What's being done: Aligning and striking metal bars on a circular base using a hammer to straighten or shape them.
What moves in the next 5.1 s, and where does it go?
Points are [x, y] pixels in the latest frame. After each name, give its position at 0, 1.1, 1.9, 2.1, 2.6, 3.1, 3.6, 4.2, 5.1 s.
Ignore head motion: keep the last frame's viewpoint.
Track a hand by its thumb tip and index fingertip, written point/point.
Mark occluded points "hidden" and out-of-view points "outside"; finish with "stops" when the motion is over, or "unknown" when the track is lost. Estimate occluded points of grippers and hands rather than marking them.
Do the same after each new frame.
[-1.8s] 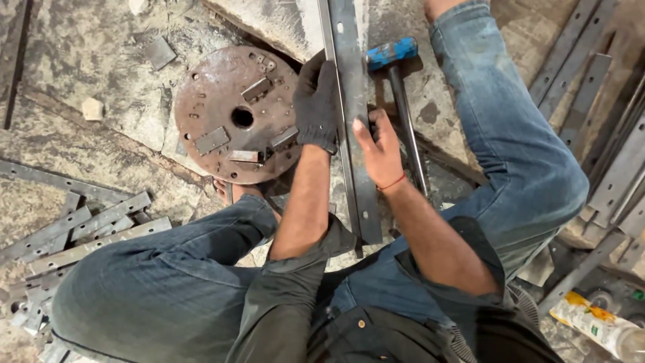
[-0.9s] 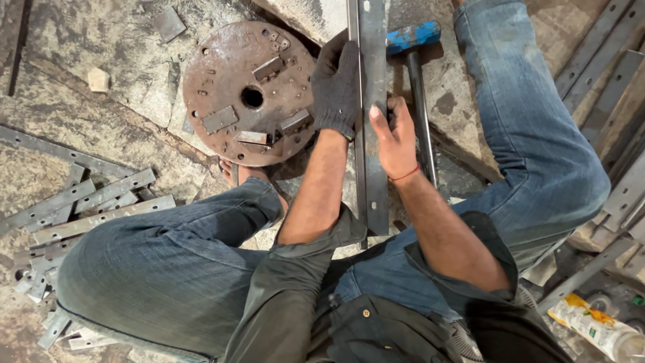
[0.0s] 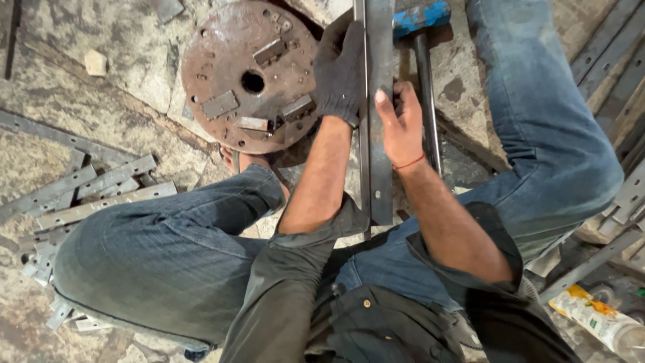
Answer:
flat steel bar with holes: [380, 83] [376, 79] [411, 86] [397, 79] [395, 79] [393, 72] [387, 87] [389, 85] [390, 67]
long narrow steel straightedge: [363, 89] [360, 85] [365, 91] [362, 85] [369, 68] [375, 72] [372, 90] [373, 90] [373, 73]
left hand: [356, 30]/[355, 17] [353, 30]/[353, 20] [350, 27]/[351, 15] [352, 28]/[353, 18] [362, 25]/[363, 14] [370, 23]/[372, 12] [364, 42]/[365, 30] [368, 25]/[370, 15] [367, 24]/[368, 15]
right hand: [378, 95]/[384, 100] [375, 95]/[383, 101] [418, 84]/[398, 103] [400, 89]/[397, 85] [394, 88]/[401, 84] [391, 86]/[397, 79] [386, 96]/[393, 92] [389, 86]/[395, 78] [392, 82]/[396, 78]

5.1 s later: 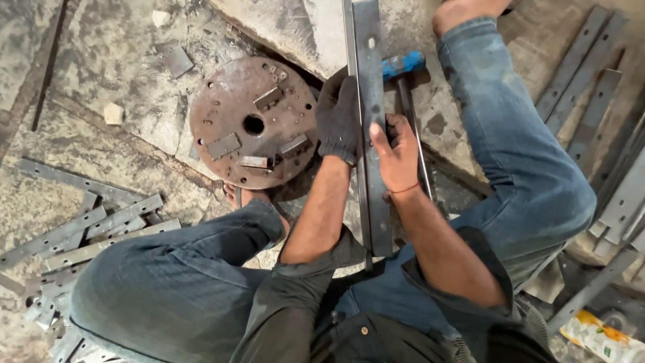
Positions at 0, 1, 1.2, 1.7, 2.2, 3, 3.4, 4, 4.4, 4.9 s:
flat steel bar with holes: [372, 116] [377, 117] [373, 117] [372, 122] [375, 124] [376, 117] [375, 122] [370, 128] [333, 129] [292, 125]
long narrow steel straightedge: [359, 121] [347, 117] [350, 118] [354, 124] [358, 129] [373, 117] [364, 125] [338, 169] [318, 171] [294, 173]
left hand: [351, 82]/[351, 75] [344, 86]/[344, 79] [349, 87]/[351, 80] [352, 89]/[352, 81] [354, 90]/[353, 82] [353, 86]/[353, 80] [353, 91]/[353, 84] [346, 148]/[339, 141] [342, 155]/[343, 157] [321, 162]/[321, 172]
right hand: [374, 128]/[378, 125] [374, 132]/[381, 124] [369, 132]/[376, 126] [370, 131]/[377, 123] [372, 130]/[378, 122] [374, 128]/[378, 122] [372, 131]/[376, 123] [367, 140]/[376, 131] [337, 146]/[345, 135] [373, 131]/[394, 116]

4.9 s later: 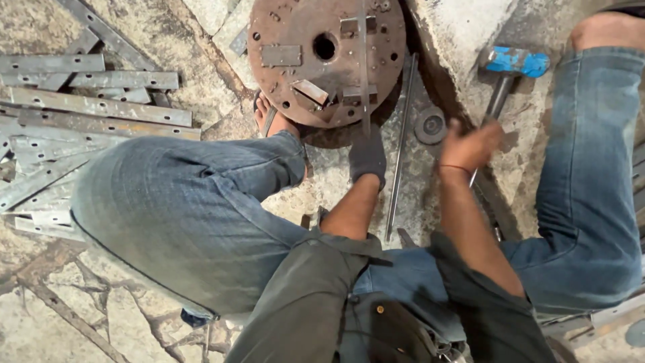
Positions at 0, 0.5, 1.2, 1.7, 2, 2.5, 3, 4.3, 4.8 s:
flat steel bar with holes: [364, 66] [364, 68] [365, 61] [379, 99] [370, 62] [372, 64] [368, 97] [376, 90] [391, 107]
blue-headed hammer with steel handle: [498, 101] [493, 97] [400, 76] [430, 73] [411, 63] [410, 59] [421, 50] [395, 63] [389, 54]
left hand: [377, 124]/[366, 131] [377, 132]/[368, 134] [379, 129]/[377, 139] [389, 151]/[385, 161] [387, 126]/[385, 136] [383, 125]/[382, 138] [386, 151]/[383, 162] [390, 152]/[384, 162] [404, 144]/[402, 147]
right hand: [448, 119]/[480, 114] [466, 130]/[479, 131] [392, 122]/[395, 134] [410, 121]/[410, 131] [403, 109]/[407, 127] [400, 107]/[405, 122] [405, 103]/[406, 119] [392, 106]/[406, 112] [391, 99]/[408, 104]

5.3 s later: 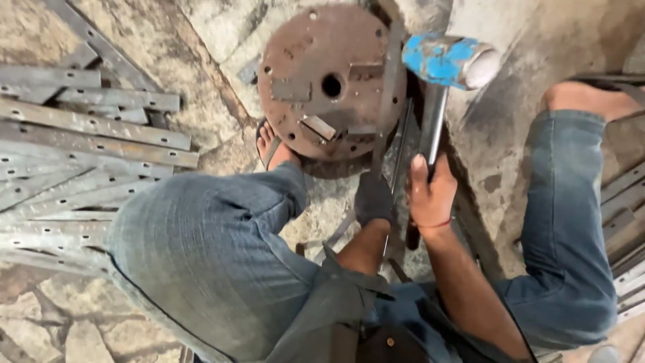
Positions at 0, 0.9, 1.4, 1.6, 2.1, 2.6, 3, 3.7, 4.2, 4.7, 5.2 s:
flat steel bar with holes: [384, 116] [371, 81] [374, 115] [371, 138] [385, 129] [368, 122] [361, 98] [366, 134] [370, 135] [376, 121] [461, 157]
blue-headed hammer with steel handle: [434, 111] [412, 111] [439, 115] [392, 119] [447, 115] [401, 128] [393, 114] [427, 93] [419, 128] [491, 161] [519, 173]
left hand: [381, 175]/[374, 182] [382, 142]/[370, 152] [380, 170]/[376, 180] [380, 186]/[374, 193] [385, 186]/[378, 192] [374, 172]/[364, 179] [371, 158]/[367, 167] [376, 188]/[370, 197] [378, 186]/[372, 196] [394, 184]/[370, 184] [426, 226]/[410, 215]
right hand: [415, 160]/[417, 167] [400, 151]/[409, 153] [413, 161]/[408, 167] [395, 148]/[396, 161] [428, 161]/[415, 166] [393, 166]/[401, 171] [388, 144]/[394, 153] [406, 140]/[401, 153] [407, 162]/[411, 170] [457, 184]/[475, 190] [446, 165]/[445, 163]

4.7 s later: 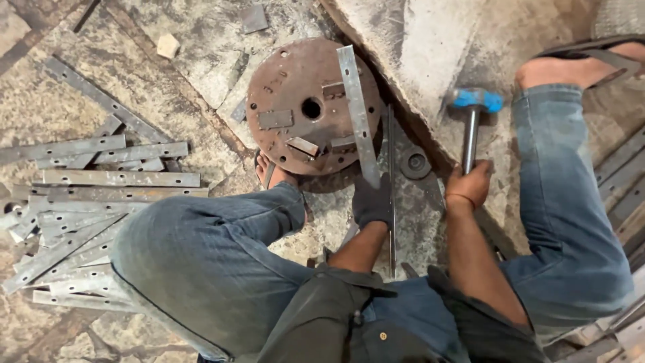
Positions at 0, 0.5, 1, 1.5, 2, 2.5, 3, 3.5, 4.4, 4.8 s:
flat steel bar with holes: [359, 121] [447, 135] [465, 143] [453, 130] [446, 140] [449, 133] [446, 136] [451, 135] stops
long narrow steel straightedge: [391, 184] [391, 184] [384, 190] [374, 169] [419, 127] [433, 131] [432, 134] [429, 127] [443, 123] [441, 125]
left hand: [389, 174]/[369, 180] [427, 206]/[411, 201] [391, 193]/[378, 188] [375, 174]/[373, 172] [422, 114]/[423, 116] [435, 124]/[433, 123] [435, 124]/[433, 123] [430, 117]/[430, 120] [442, 116]/[441, 117] [441, 119]/[439, 119]
right hand: [456, 163]/[476, 165] [436, 146]/[438, 145] [459, 157]/[461, 163] [448, 151]/[448, 154] [443, 149]/[445, 157] [444, 146]/[444, 156] [444, 146]/[445, 154] [450, 148]/[452, 133] [448, 142]/[459, 133] [448, 143]/[456, 133]

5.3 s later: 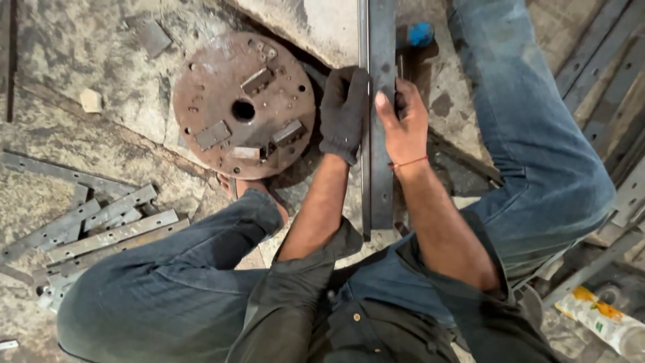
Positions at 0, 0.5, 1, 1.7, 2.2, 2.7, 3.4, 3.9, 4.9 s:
flat steel bar with holes: [382, 91] [391, 76] [387, 69] [387, 47] [391, 42] [396, 47] [393, 46] [413, 43] [404, 63]
long narrow steel straightedge: [365, 96] [360, 76] [359, 58] [382, 43] [387, 38] [397, 45] [393, 45] [406, 50] [397, 70]
left hand: [360, 76]/[361, 75] [354, 69]/[359, 71] [356, 56]/[359, 57] [381, 61]/[374, 45] [385, 62]/[377, 46] [390, 56]/[385, 39] [397, 64]/[384, 37] [406, 59]/[400, 22] [398, 66]/[396, 36]
right hand: [379, 96]/[389, 81] [393, 91]/[388, 81] [384, 80]/[398, 72] [381, 78]/[385, 59] [394, 59]/[389, 58] [401, 59]/[396, 61] [397, 60]/[396, 62] [416, 58]/[407, 40] [415, 68]/[405, 52]

